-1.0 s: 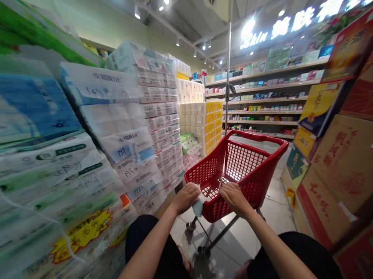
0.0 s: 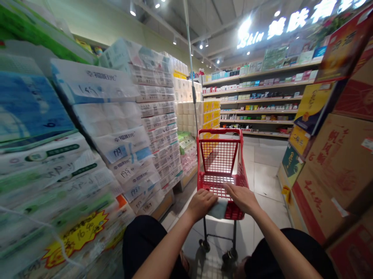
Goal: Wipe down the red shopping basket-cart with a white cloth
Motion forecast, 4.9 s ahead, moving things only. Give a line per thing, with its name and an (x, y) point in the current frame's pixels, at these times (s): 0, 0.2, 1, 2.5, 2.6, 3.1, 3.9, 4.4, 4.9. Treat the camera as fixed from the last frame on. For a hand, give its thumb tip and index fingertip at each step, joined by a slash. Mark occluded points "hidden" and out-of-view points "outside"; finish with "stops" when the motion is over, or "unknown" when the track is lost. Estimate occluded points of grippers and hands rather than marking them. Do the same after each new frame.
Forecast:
red shopping cart: (221, 174) (219, 173) (219, 172) (220, 174) (219, 174) (221, 172) (222, 171) (214, 169) (210, 175)
white cloth: (217, 208) (204, 205) (223, 217) (206, 204) (209, 205) (212, 207) (225, 207) (231, 202) (206, 184)
left hand: (218, 203)/(216, 199) (205, 200)/(206, 197) (225, 208)/(227, 201) (208, 203)/(207, 196) (214, 205)/(212, 198) (216, 202)/(213, 199) (228, 205)/(228, 200) (233, 197)/(233, 192) (206, 180)/(209, 177)
right hand: (226, 186)/(225, 189) (221, 191)/(227, 197) (219, 194)/(217, 184) (214, 197)/(215, 191) (214, 196)/(216, 191) (220, 197)/(220, 189) (247, 189)/(241, 184) (235, 189)/(231, 192) (249, 188)/(242, 192)

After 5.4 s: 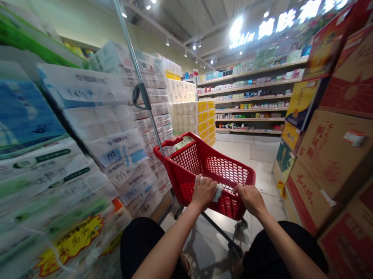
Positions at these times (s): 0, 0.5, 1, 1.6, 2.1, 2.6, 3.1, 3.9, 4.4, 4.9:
white cloth: (214, 191) (229, 202) (184, 171) (227, 198) (228, 203) (245, 198) (239, 203) (238, 199) (231, 208) (224, 206)
left hand: (216, 188)/(217, 185) (230, 197)/(231, 192) (185, 167)/(187, 166) (236, 199)/(239, 193) (223, 189)/(222, 186) (223, 190)/(219, 191) (220, 188)/(216, 189) (204, 185)/(202, 192) (196, 186)/(200, 191) (203, 184)/(204, 184)
right hand: (239, 186)/(235, 194) (237, 188)/(235, 195) (241, 186)/(238, 193) (238, 184)/(231, 186) (227, 195)/(227, 192) (248, 193)/(244, 191) (240, 198)/(236, 197) (241, 195)/(238, 193) (233, 202)/(234, 204) (227, 197)/(229, 202)

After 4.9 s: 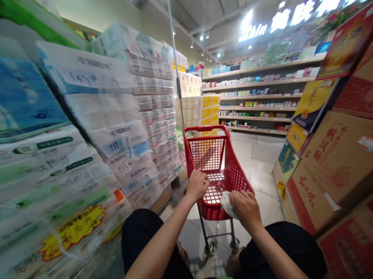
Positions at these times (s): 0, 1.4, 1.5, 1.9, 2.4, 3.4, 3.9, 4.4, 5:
red shopping cart: (216, 172) (210, 168) (207, 169) (203, 169) (206, 171) (213, 172) (211, 171) (213, 170) (219, 174)
white cloth: (228, 204) (215, 202) (217, 201) (215, 178) (208, 207) (201, 214) (217, 179) (211, 182) (234, 176)
left hand: (207, 180)/(208, 181) (195, 184)/(192, 192) (192, 187)/(188, 194) (189, 187)/(186, 194) (184, 188)/(182, 193) (183, 185)/(183, 190) (187, 185)/(185, 189) (187, 178)/(187, 184) (211, 206)/(203, 209)
right hand: (231, 195)/(232, 200) (215, 195)/(218, 197) (218, 193)/(218, 194) (220, 172)/(217, 169) (209, 201)/(210, 201) (202, 208)/(205, 207) (222, 174)/(222, 176) (214, 176)/(216, 180) (237, 172)/(237, 170)

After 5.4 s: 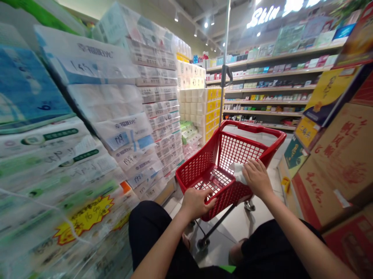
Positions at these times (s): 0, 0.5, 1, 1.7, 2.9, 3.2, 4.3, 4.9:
red shopping cart: (227, 169) (228, 169) (224, 164) (220, 160) (222, 163) (222, 164) (211, 167) (211, 164)
white cloth: (239, 172) (218, 195) (227, 190) (214, 195) (233, 200) (241, 196) (236, 187) (233, 184)
left hand: (214, 200)/(210, 197) (221, 206)/(213, 187) (204, 191)/(198, 181) (216, 198)/(212, 185) (217, 188)/(220, 176) (212, 181)/(221, 167) (201, 177)/(206, 165) (202, 174)/(205, 163)
right hand: (243, 171)/(242, 167) (223, 192)/(218, 187) (227, 190)/(225, 181) (214, 189)/(216, 189) (231, 197)/(233, 196) (239, 195)/(242, 195) (235, 182)/(239, 184) (233, 179)/(236, 180)

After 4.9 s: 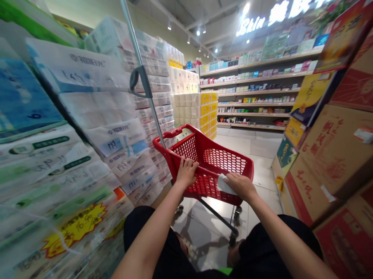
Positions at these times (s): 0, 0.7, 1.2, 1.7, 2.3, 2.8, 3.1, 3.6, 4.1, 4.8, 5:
white cloth: (226, 184) (210, 176) (224, 180) (219, 179) (229, 181) (229, 167) (228, 160) (225, 182) (226, 184) (180, 167) (192, 176)
left hand: (196, 176)/(199, 165) (197, 180)/(199, 168) (197, 179)/(201, 168) (202, 181)/(204, 169) (201, 181)/(203, 166) (207, 178)/(211, 168) (228, 184)/(223, 163) (220, 205)/(228, 189) (228, 178)/(230, 175) (179, 163)/(181, 160) (192, 168)/(192, 168)
right hand: (225, 180)/(229, 180) (209, 172)/(212, 172) (225, 176)/(229, 177) (218, 175)/(222, 175) (230, 177)/(233, 178) (244, 160)/(238, 162) (240, 159)/(231, 155) (247, 169)/(244, 165) (236, 173)/(236, 175) (233, 174)/(234, 180) (228, 176)/(228, 179)

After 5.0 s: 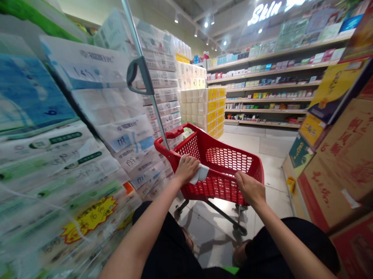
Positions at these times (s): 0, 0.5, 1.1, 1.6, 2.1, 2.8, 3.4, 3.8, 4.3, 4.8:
red shopping cart: (209, 165) (207, 162) (207, 164) (210, 165) (217, 164) (223, 162) (222, 164) stops
white cloth: (199, 174) (224, 188) (221, 187) (217, 186) (248, 201) (221, 200) (240, 204) (227, 207) (241, 203) (245, 203)
left hand: (199, 166)/(199, 165) (229, 182)/(229, 177) (205, 167)/(203, 168) (205, 170)/(206, 171) (209, 165)/(209, 166) (219, 175)/(219, 178) (214, 176)/(213, 177) (212, 177)/(211, 178) (211, 176)/(211, 176) (208, 176)/(208, 177)
right hand: (237, 176)/(237, 178) (229, 178)/(229, 170) (224, 180)/(224, 175) (222, 179)/(224, 179) (252, 195)/(253, 193) (227, 195)/(226, 194) (241, 195)/(239, 191) (227, 199)/(228, 197) (240, 197)/(238, 193) (245, 194)/(242, 192)

